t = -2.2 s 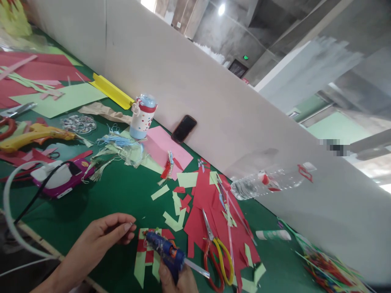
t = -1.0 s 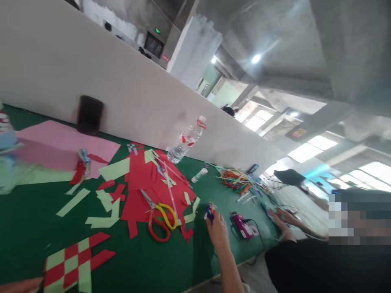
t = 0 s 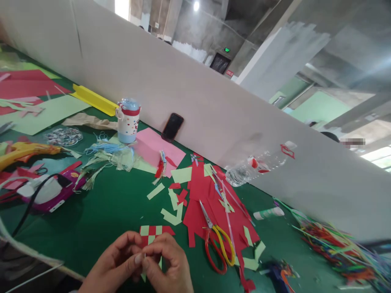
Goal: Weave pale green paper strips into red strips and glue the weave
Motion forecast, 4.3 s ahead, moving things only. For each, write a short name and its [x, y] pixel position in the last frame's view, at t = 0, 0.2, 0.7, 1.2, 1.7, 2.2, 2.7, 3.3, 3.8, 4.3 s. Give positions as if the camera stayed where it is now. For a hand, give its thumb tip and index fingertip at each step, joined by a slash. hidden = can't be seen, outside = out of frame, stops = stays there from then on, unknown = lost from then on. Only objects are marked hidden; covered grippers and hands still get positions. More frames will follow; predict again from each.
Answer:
red and pale green woven paper fish: [153, 238] [148, 244] [147, 249] [146, 249] [145, 249] [145, 249] [145, 244] [148, 243] [149, 244] [144, 246]
tiny googly eye: [144, 256] [149, 228] hidden hidden hidden hidden hidden [143, 228] stops
left hand: [139, 251]/[140, 249] [130, 259]/[140, 255] [138, 257]/[141, 253] [138, 260]/[140, 255] [138, 259]/[140, 255] [137, 256]/[140, 253] [140, 255]/[140, 252] [137, 255]/[141, 251] [134, 256]/[138, 254] [139, 253]/[140, 251]
right hand: [144, 254]/[143, 252] [153, 230]/[149, 230] [144, 227]/[142, 230] [145, 227]/[142, 231] [145, 227]/[142, 231] [146, 226]/[142, 232] [147, 224]/[142, 231] [154, 220]/[149, 225] [158, 226]/[152, 228] [148, 224]/[143, 229]

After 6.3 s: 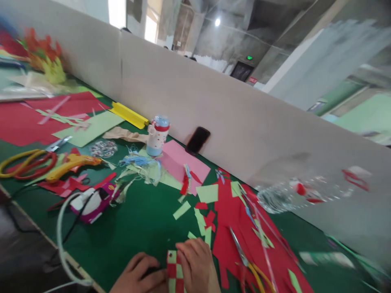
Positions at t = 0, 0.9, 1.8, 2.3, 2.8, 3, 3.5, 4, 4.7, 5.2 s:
red and pale green woven paper fish: [175, 272] [182, 278] [184, 281] [191, 280] [191, 282] [184, 280] [185, 281] [185, 282] [179, 284] [179, 280]
left hand: [169, 291]/[170, 284] [167, 255]/[173, 255] [170, 252]/[170, 251] unknown
right hand: [185, 250]/[178, 250] [194, 263]/[187, 263] [203, 265]/[195, 260] [200, 269]/[195, 261] [202, 268]/[195, 262] [205, 267]/[196, 260] [207, 266]/[198, 259] [207, 266]/[197, 259] [184, 275]/[176, 257] [184, 272]/[169, 258]

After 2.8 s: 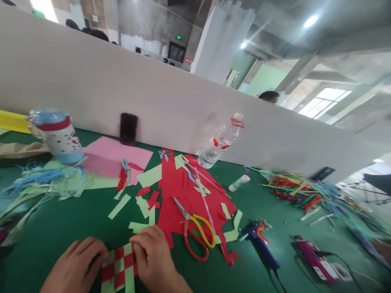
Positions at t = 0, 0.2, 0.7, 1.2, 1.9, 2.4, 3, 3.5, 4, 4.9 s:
blue hot glue gun: [259, 241] [259, 241] [259, 241] [259, 241] [259, 241] [259, 241] [259, 241] [259, 241] [259, 241] [263, 248]
red and pale green woven paper fish: [120, 266] [118, 267] [119, 268] [119, 268] [110, 276] [105, 273] [105, 273] [100, 274] [103, 272] [136, 268]
right hand: [137, 244]/[129, 244] [139, 242]/[128, 242] [142, 240]/[130, 240] [142, 240]/[130, 240] [121, 262]/[105, 254] [123, 259]/[101, 258] [118, 249]/[106, 253] [108, 249]/[106, 257] [112, 243]/[106, 250] [278, 264]/[272, 247]

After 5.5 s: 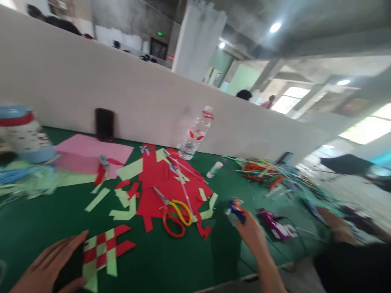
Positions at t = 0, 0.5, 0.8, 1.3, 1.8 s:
blue hot glue gun: [237, 212] [169, 225] [127, 230] [128, 229] [125, 232]
red and pale green woven paper fish: [101, 251] [94, 247] [92, 246] [89, 243] [88, 243]
right hand: [238, 219]/[238, 213] [161, 238]/[159, 240] [116, 238]/[115, 238] [115, 239]/[116, 237] [113, 243]/[113, 243]

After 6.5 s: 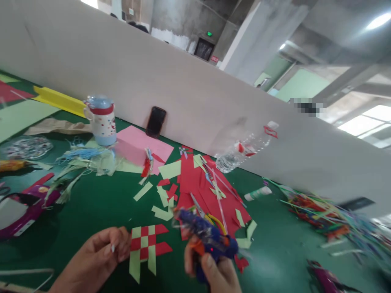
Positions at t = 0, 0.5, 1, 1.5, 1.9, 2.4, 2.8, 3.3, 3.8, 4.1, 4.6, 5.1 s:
blue hot glue gun: [205, 235] [271, 251] [265, 251] stops
red and pale green woven paper fish: [144, 243] [144, 243] [144, 243] [142, 244] [142, 245] [141, 245] [141, 245] [141, 245] [146, 243] [148, 242] [155, 247] [188, 207]
tiny googly eye: [113, 248] [132, 233] hidden hidden hidden hidden hidden hidden [137, 233] [146, 225] [162, 211] [180, 194]
left hand: [115, 241]/[113, 251] [131, 234]/[128, 236] [135, 231]/[132, 235] [133, 228]/[131, 235] [133, 228]/[130, 236] [129, 228]/[127, 234] [131, 227]/[128, 234] [133, 224]/[128, 232] [136, 222]/[133, 228] [140, 242]/[140, 230] [150, 243]/[150, 234] [197, 224]/[190, 202]
right hand: [210, 252]/[190, 244] [266, 249]/[270, 248] unknown

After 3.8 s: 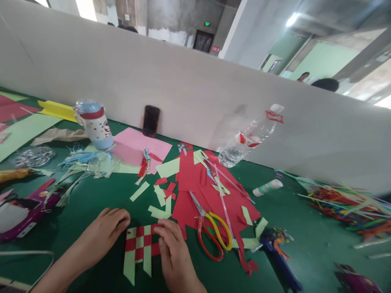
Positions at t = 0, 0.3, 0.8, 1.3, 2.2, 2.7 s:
red and pale green woven paper fish: [139, 243] [142, 242] [147, 247] [176, 205] [163, 178] [165, 187]
tiny googly eye: [130, 233] [137, 225] [150, 210] [166, 192] [155, 166] [159, 177]
left hand: [129, 222]/[127, 228] [133, 242]/[135, 230] [140, 243]/[140, 233] [180, 223]/[178, 199] [164, 182]/[160, 170] [174, 194]/[163, 171]
right hand: [163, 239]/[153, 230] [166, 236]/[156, 230] [164, 244]/[172, 213] [187, 205]/[186, 195] [177, 181]/[175, 184] [179, 182]/[178, 182]

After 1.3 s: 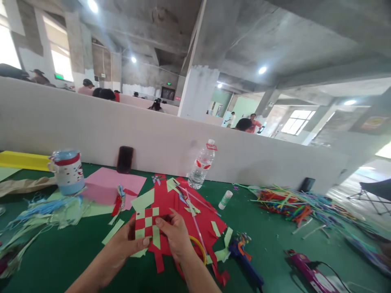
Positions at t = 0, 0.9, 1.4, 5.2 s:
red and pale green woven paper fish: [148, 225] [137, 206] [139, 214] [146, 181]
tiny googly eye: [138, 214] [128, 197] [133, 206] hidden
left hand: [149, 234]/[150, 220] [137, 208]/[134, 200] [147, 217]/[137, 201] unknown
right hand: [155, 218]/[155, 213] [148, 204]/[148, 210] [150, 205]/[150, 207] [148, 174]/[148, 171]

